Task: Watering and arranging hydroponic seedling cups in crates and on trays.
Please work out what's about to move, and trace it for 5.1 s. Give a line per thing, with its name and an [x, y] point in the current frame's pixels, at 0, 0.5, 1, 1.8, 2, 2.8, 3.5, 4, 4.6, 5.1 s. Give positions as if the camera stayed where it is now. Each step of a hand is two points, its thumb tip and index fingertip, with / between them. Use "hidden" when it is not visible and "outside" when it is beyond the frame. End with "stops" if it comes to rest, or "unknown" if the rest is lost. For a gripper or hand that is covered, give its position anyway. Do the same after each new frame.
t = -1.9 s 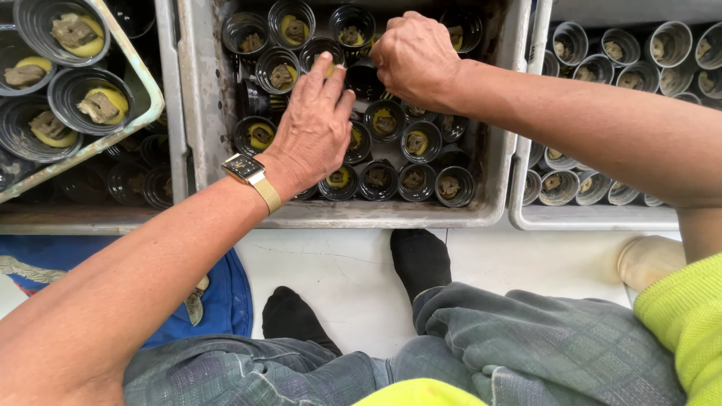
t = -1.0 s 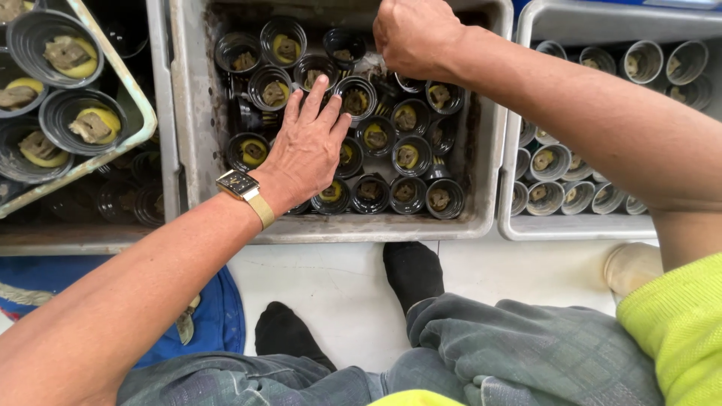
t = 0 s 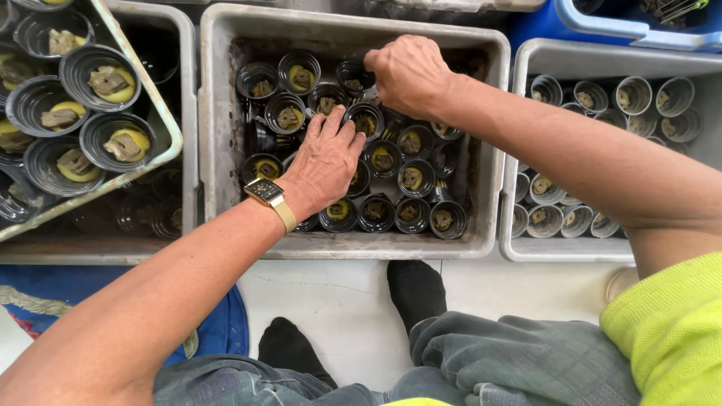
black plastic net cup: [363, 121] [363, 121] [363, 121] [363, 121] [363, 121] [363, 121] [363, 121] [363, 121] [349, 120] [347, 117]
black net cup with yellow sponge: [354, 77] hidden hidden hidden hidden [386, 101] [377, 92] [371, 77] stops
left hand: [346, 160]/[360, 133] [351, 105]/[359, 83] [346, 108]/[352, 94] [380, 118]/[379, 113] [380, 123]/[382, 116] [374, 126]/[373, 127] [388, 111]/[378, 105] [353, 128]/[345, 120] [344, 104]/[336, 103] [328, 106]/[329, 111]
right hand: [391, 78]/[388, 75] [383, 94]/[385, 84] [384, 91]/[377, 87] [407, 93]/[389, 83] [410, 94]/[401, 87] [410, 81]/[409, 83] [413, 80]/[404, 64] [411, 109]/[409, 111] [363, 167]/[386, 156] [379, 144]/[393, 145]

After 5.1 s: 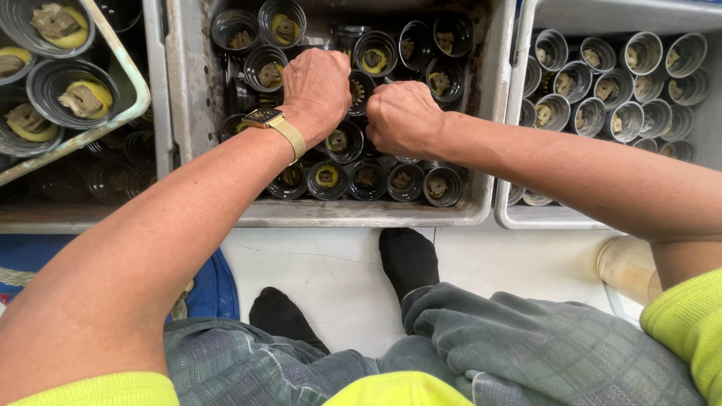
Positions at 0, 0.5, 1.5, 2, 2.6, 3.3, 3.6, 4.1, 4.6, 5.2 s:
black net cup with yellow sponge: hidden hidden [328, 50] [328, 50] [328, 73] [333, 48] [339, 46] [346, 44] stops
left hand: [331, 82]/[332, 88] [330, 87]/[331, 90] [341, 87]/[346, 77] [329, 75]/[332, 69] [295, 68]/[299, 59] [268, 33]/[267, 27] [256, 75]/[243, 69] [264, 104]/[258, 97] [262, 104]/[253, 100] [268, 113]/[269, 106]
right hand: [383, 124]/[397, 126] [397, 120]/[399, 120] [390, 103]/[392, 108] [401, 102]/[403, 107] [357, 63]/[361, 59] [342, 68]/[344, 62] [353, 72]/[355, 66] [320, 81]/[303, 72] [313, 94]/[318, 90] [321, 97]/[318, 88]

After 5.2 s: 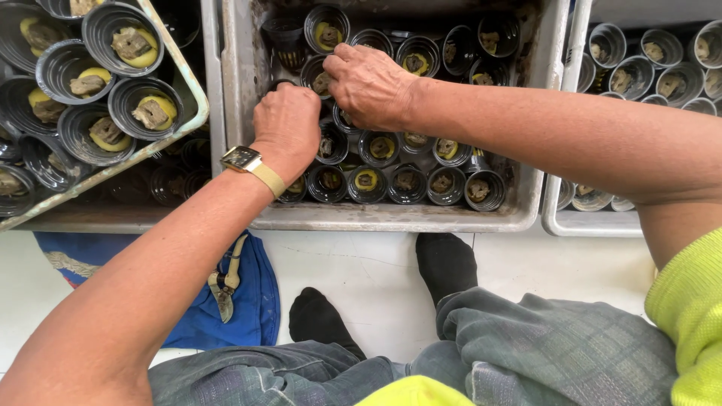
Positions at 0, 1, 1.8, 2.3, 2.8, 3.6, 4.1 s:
black net cup with brown plug: [287, 45] [274, 28] [283, 42] [282, 28] stops
black net cup with yellow sponge: [283, 90] [289, 99] [293, 91] [302, 87] [312, 82] stops
left hand: [297, 113]/[298, 107] [325, 135]/[341, 89] [320, 126]/[327, 85] [316, 105]/[313, 80] [426, 136]/[437, 119] [460, 165]/[470, 142] [444, 156]/[451, 133]
right hand: [348, 97]/[345, 88] [314, 55]/[309, 49] [318, 64]/[316, 51] [457, 64]/[459, 77] [516, 131]/[514, 121] [504, 149]/[503, 147] [512, 132]/[510, 131]

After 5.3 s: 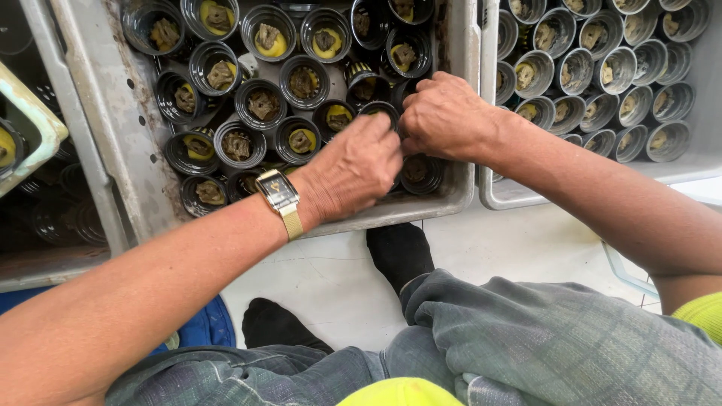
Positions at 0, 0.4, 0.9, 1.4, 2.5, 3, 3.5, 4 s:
left hand: [379, 169]/[383, 154] [383, 180]/[404, 164] [388, 181]/[400, 166] [382, 180]/[408, 159] [386, 183]/[390, 174] [384, 184]/[390, 176] [386, 184]/[392, 167] [379, 190]/[396, 177]
right hand: [409, 152]/[427, 137] [412, 143]/[427, 136] [421, 127]/[428, 122] [423, 128]/[424, 122] [421, 127]/[428, 124] [428, 120]/[429, 115] [430, 118]/[426, 111] [429, 113]/[429, 110]

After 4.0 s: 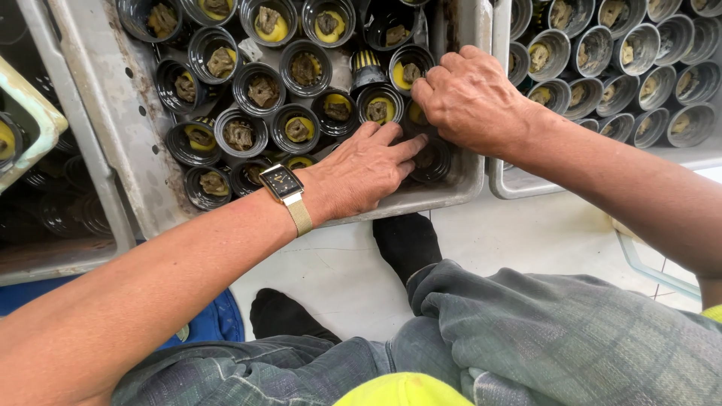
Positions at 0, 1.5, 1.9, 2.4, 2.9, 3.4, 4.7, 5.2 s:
left hand: [385, 180]/[403, 167] [348, 59]/[345, 59] [355, 53]/[362, 35] [351, 68]/[357, 61] [358, 59]/[356, 41] [349, 33]/[354, 8] [324, 128]/[323, 123] [328, 131]/[336, 125]
right hand: [437, 99]/[438, 94] [408, 139]/[406, 132] [413, 145]/[412, 139] [431, 47]/[415, 31] [421, 42]/[426, 34] [422, 50]/[428, 45] [428, 58]/[428, 41] [393, 120]/[398, 109]

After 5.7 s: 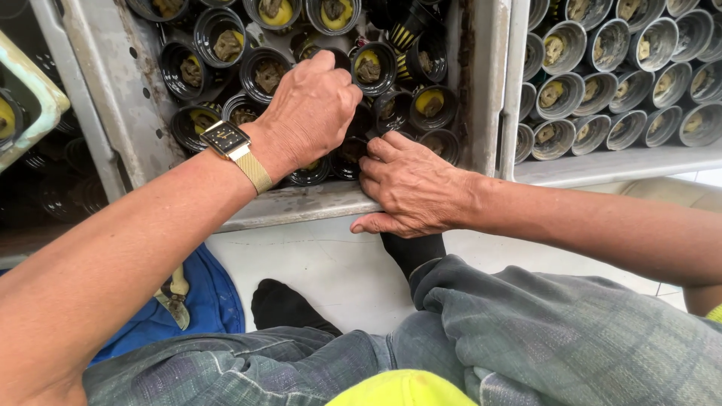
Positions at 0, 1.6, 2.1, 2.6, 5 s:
right hand: [357, 235]/[382, 185] [431, 62]/[434, 57] [415, 57]/[423, 57] [457, 46]/outside [644, 379]/[647, 375]

